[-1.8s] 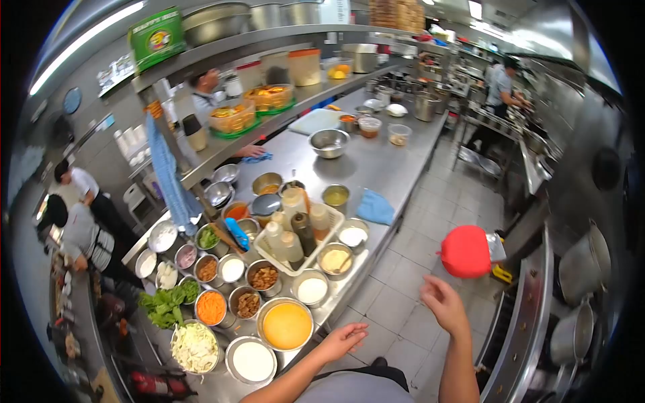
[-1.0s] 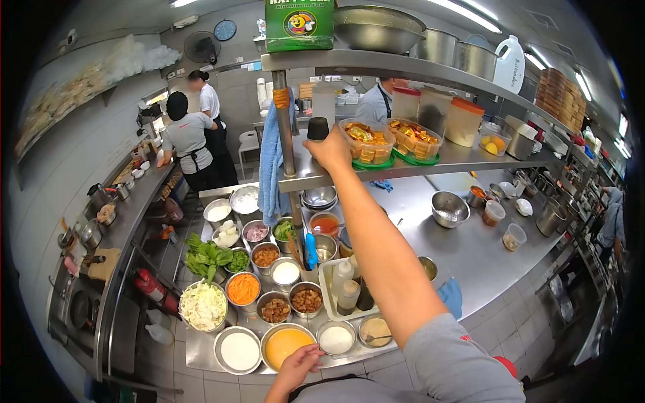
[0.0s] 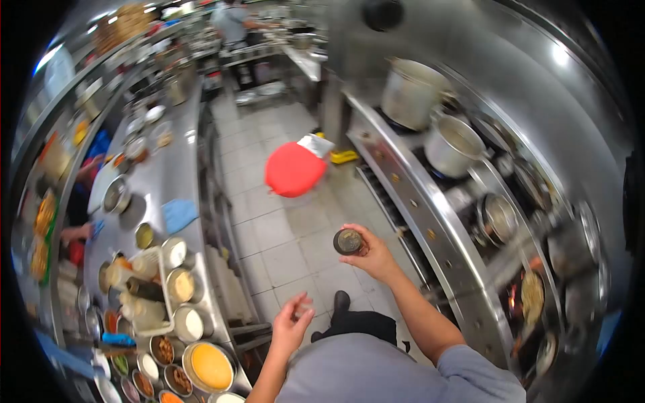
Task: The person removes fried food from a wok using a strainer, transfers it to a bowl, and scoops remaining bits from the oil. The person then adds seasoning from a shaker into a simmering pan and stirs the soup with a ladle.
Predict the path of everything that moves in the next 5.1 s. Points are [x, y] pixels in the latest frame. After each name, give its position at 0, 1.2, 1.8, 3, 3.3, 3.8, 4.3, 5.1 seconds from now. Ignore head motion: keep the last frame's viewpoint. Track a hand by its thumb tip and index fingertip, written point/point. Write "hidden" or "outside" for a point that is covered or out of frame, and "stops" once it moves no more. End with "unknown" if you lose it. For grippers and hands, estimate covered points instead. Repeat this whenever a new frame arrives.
seasoning shaker with black cap: [349, 242] [584, 306] [551, 293] [552, 292] [552, 313] [559, 287] [289, 301] hidden
left hand: [313, 311]/[308, 294] [466, 314]/[464, 300] [334, 347]/[329, 345] [346, 347]/[343, 347] [347, 342]/[346, 339] [407, 311]/[406, 302] [304, 312]/[279, 282] unknown
right hand: [343, 258]/[346, 225] [584, 307]/[588, 302] [552, 288]/[555, 289] [556, 286]/[557, 289] [553, 307]/[553, 310] [568, 289]/[560, 281] [312, 276]/[284, 286] [307, 262]/[302, 264]

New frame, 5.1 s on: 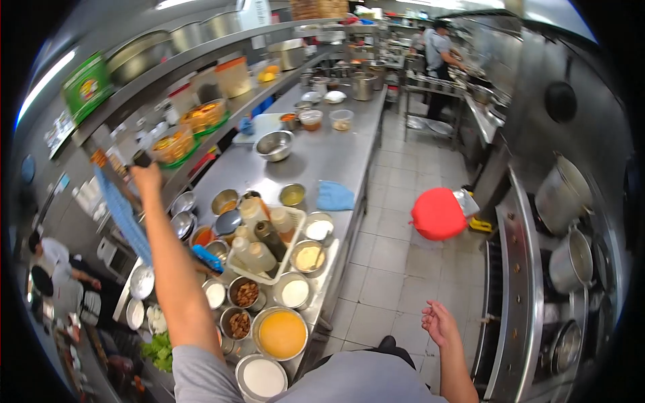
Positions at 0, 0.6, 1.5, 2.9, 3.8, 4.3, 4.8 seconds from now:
left hand: [151, 159]/[140, 161] [248, 235]/[242, 220] outside unknown
right hand: [437, 302]/[431, 300] [460, 356]/[455, 355] unknown

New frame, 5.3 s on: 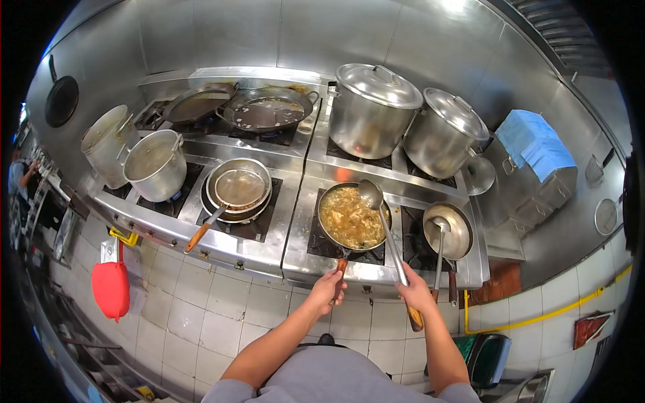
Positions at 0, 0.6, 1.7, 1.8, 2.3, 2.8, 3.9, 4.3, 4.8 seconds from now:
long metal ladle with wooden handle: [391, 247] [400, 264] [387, 268] [391, 266] [383, 247] [382, 269] [377, 267] [386, 271] [393, 262]
right hand: [398, 285]/[400, 264] [401, 286]/[402, 269] [392, 296]/[386, 281] [391, 294]/[388, 275] [388, 275]/[395, 251] [384, 288]/[379, 279] [380, 282]/[375, 270] [393, 289]/[386, 279] [396, 293]/[394, 273]

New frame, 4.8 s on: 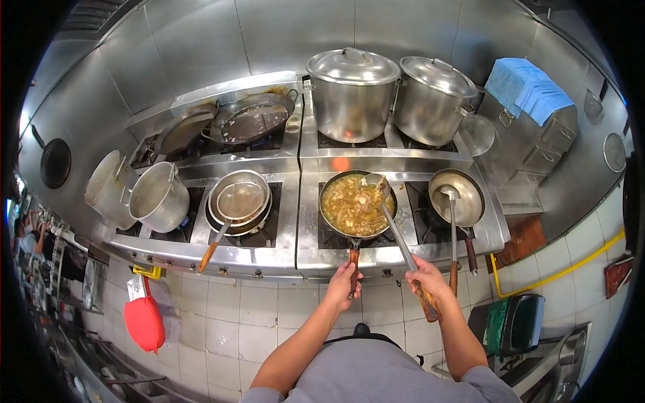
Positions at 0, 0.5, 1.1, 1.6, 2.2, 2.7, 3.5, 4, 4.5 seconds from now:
long metal ladle with wooden handle: [400, 243] [401, 233] [376, 239] [389, 255] [404, 239] [409, 228] [408, 251] [385, 254] [402, 236]
right hand: [408, 274]/[404, 253] [407, 266]/[411, 239] [385, 266]/[387, 242] [403, 268]/[393, 262] [410, 266]/[408, 245] [424, 253]/[421, 227] [424, 262]/[417, 261] [392, 269]/[385, 258] [414, 262]/[415, 236]

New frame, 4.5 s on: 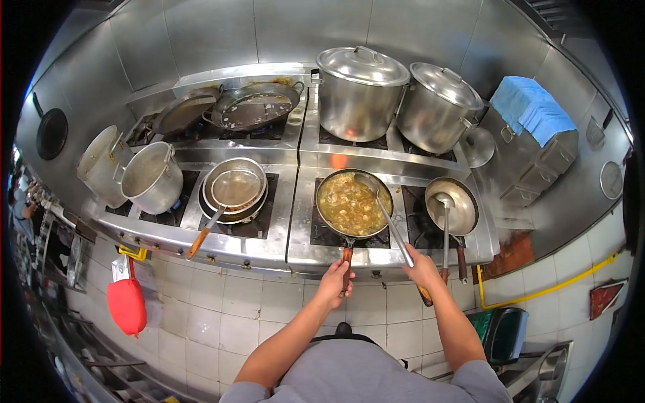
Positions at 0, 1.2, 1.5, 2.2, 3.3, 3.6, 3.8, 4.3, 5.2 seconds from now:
long metal ladle with wooden handle: [397, 239] [396, 250] [396, 237] [389, 252] [398, 232] [406, 247] [406, 253] [390, 257] [388, 250]
right hand: [406, 266]/[410, 240] [399, 282]/[399, 259] [399, 273]/[404, 248] [396, 271]/[392, 256] [408, 267]/[412, 239] [418, 272]/[419, 246] [418, 279]/[417, 257] [407, 272]/[398, 265] [395, 275]/[394, 255]

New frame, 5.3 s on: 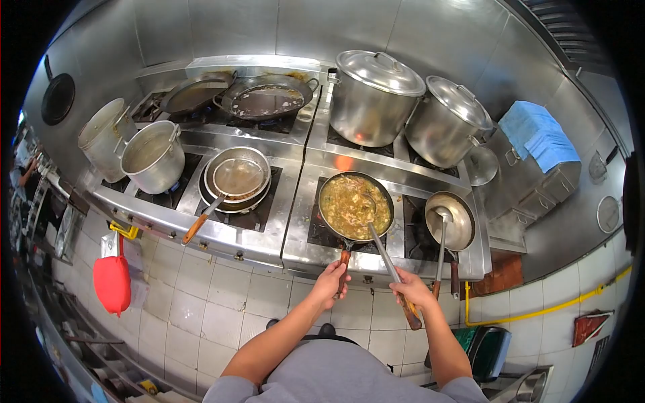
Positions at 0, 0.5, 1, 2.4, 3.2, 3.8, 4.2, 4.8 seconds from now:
long metal ladle with wooden handle: [386, 259] [378, 267] [392, 252] [386, 264] [397, 243] [375, 251] [384, 264] [399, 258]
right hand: [391, 283]/[388, 266] [392, 286]/[383, 276] [396, 286]/[395, 262] [398, 293]/[393, 275] [398, 279]/[404, 254] [376, 274]/[379, 254] [395, 283]/[387, 268] [400, 291]/[401, 268]

